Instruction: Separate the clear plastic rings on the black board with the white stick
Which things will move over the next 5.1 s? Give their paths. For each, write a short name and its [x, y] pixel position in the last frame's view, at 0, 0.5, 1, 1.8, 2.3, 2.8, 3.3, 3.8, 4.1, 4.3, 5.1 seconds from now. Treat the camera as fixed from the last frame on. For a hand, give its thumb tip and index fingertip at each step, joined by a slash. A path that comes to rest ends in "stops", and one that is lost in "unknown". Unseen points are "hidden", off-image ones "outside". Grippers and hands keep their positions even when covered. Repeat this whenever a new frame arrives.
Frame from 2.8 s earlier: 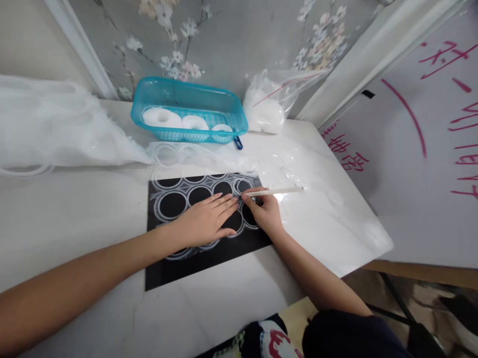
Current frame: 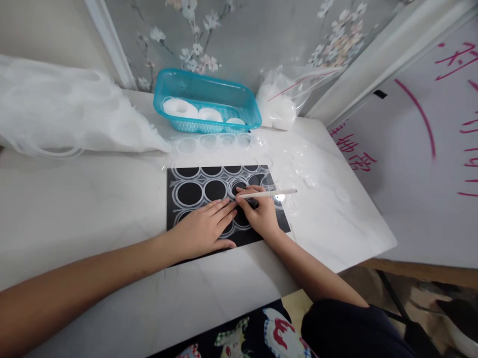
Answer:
white stick: [266, 194] [269, 190] [249, 218] [343, 168] [340, 166] [370, 165] [353, 166] [323, 170] [293, 189] [312, 188] [261, 232]
clear plastic ring: hidden hidden hidden hidden hidden hidden hidden [300, 157] [285, 168] [277, 164] [233, 206]
left hand: [237, 247]/[237, 211] [236, 246]/[237, 211] [238, 248]/[237, 210] outside unknown
right hand: [239, 197]/[235, 199] [239, 196]/[236, 198] [244, 199]/[237, 197] [309, 167]/[315, 178] [312, 161]/[309, 169] [337, 154]/[330, 165] [324, 157]/[319, 167] [314, 171]/[312, 180] [302, 183]/[307, 185] [307, 168]/[319, 179] [239, 195]/[258, 196]

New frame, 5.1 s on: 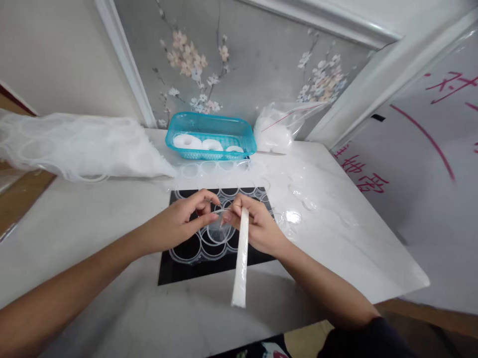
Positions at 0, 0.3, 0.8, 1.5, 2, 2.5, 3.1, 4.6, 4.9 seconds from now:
white stick: [242, 254] [242, 244] [331, 202] [330, 223] [345, 235] [376, 224] [377, 227] [346, 215] [323, 202]
clear plastic sheet of joined rings: [205, 237] [205, 237] [205, 237] [205, 237] [205, 237] [205, 237] [205, 237] [224, 212] [222, 216]
bunch of clear plastic rings: hidden hidden hidden [313, 201] [322, 205] [322, 217] [330, 215] [311, 219] [294, 213]
clear plastic ring: [220, 227] [222, 216] [234, 205] hidden hidden hidden hidden hidden hidden
left hand: [217, 215]/[218, 210] [214, 216]/[213, 215] [244, 200]/[242, 205] [296, 209]/[297, 210] [314, 200]/[312, 204] [288, 200]/[286, 201] [280, 176]/[280, 174] [234, 243]/[245, 226] [225, 260]/[237, 240]
right hand: [224, 217]/[243, 219] [232, 213]/[249, 216] [320, 188]/[342, 196] [323, 209]/[337, 216] [322, 215]/[334, 219] [335, 206]/[339, 217] [342, 197]/[341, 211] [318, 198]/[313, 201] [293, 194]/[287, 195]

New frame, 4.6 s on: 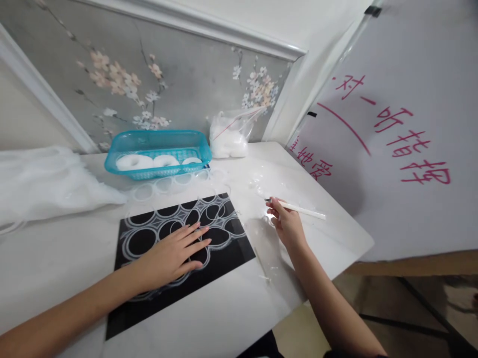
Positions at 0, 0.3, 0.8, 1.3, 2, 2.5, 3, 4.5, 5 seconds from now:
white stick: [297, 208] [275, 201] [266, 198] [241, 209] [228, 231] [210, 211] [221, 217] [221, 238] [220, 210]
bunch of clear plastic rings: [270, 219] [253, 217] [245, 208] [225, 223] [206, 256] hidden hidden hidden hidden
left hand: [202, 264]/[212, 242] [192, 286]/[203, 260] [220, 202]/[219, 204] [177, 228]/[174, 238] [204, 247]/[209, 241] [177, 306]/[185, 271] [199, 286]/[200, 248] [201, 292]/[197, 248] [180, 310]/[180, 262]
right hand: [271, 198]/[271, 201] [248, 199]/[246, 201] [242, 192]/[245, 192] [229, 211]/[230, 215] [227, 246]/[228, 253] [177, 234]/[179, 233] [195, 231]/[197, 233] [196, 243]/[192, 247] [192, 210]/[189, 214]

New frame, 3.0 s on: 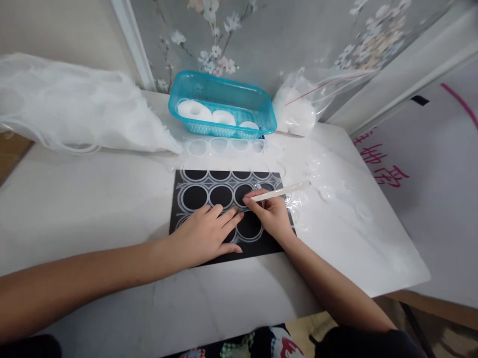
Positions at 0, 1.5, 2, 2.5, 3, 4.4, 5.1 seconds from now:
white stick: [277, 192] [272, 214] [285, 186] [255, 201] hidden [266, 187] [226, 187]
clear plastic sheet of joined rings: [226, 202] [226, 202] [226, 202] [226, 202] [238, 197] [225, 210] [223, 211]
left hand: [240, 249]/[242, 215] [239, 254]/[239, 213] [226, 265]/[224, 221] [220, 263]/[220, 224] [218, 277]/[217, 226] [224, 273]/[224, 227] [225, 273]/[224, 232]
right hand: [245, 198]/[244, 200] [244, 209]/[237, 212] [252, 175]/[246, 179] [220, 205]/[219, 206] unknown

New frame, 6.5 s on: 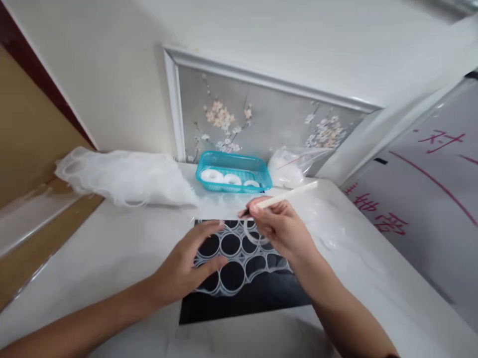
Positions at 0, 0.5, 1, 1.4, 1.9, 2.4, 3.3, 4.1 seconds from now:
white stick: [279, 198] [307, 177] [273, 193] [290, 204] [246, 228] stops
bunch of clear plastic rings: [256, 231] [268, 200] [251, 198] [240, 184] [239, 188] [255, 194] [258, 194] [256, 200]
left hand: [224, 254]/[225, 225] [263, 195]/[277, 172] [262, 204]/[257, 210] [250, 171]/[243, 173] [253, 179]/[253, 170] [259, 189]/[267, 180] [256, 184]/[256, 188] [256, 186]/[259, 184]
right hand: [247, 205]/[245, 210] [290, 189]/[282, 196] [266, 212]/[254, 224] [255, 217]/[253, 212] [254, 188]/[240, 198] [251, 205]/[242, 204] [262, 193]/[246, 207] [265, 187]/[247, 196]

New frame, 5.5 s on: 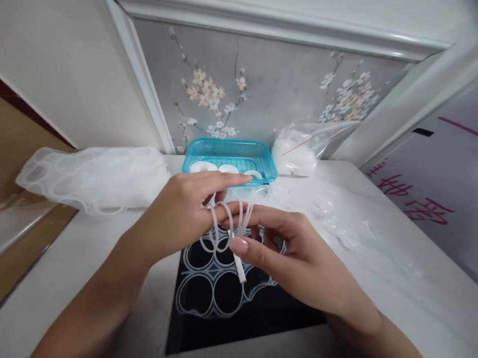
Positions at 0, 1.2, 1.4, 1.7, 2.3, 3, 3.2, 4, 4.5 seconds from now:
bunch of clear plastic rings: [233, 223] [268, 206] [268, 204] [302, 187] [269, 195] [260, 201] [254, 213] [277, 210] [282, 212]
thin clear plastic rings: hidden [223, 246] [223, 246] [223, 246] [223, 242] [226, 221] [225, 228] [245, 214] hidden
left hand: [251, 201]/[255, 184] [227, 201]/[235, 210] [224, 198]/[228, 204] [216, 222]/[222, 210] [224, 227]/[225, 235] [214, 213]/[227, 217] [221, 214]/[225, 224] [219, 184]/[216, 201] [228, 194]/[219, 201]
right hand: [226, 243]/[223, 245] [264, 205]/[245, 177] [241, 218]/[238, 181] [275, 194]/[267, 167] [239, 215]/[239, 195] [233, 220]/[230, 216] [227, 234]/[229, 234] [268, 189]/[265, 185] [277, 190]/[274, 187]

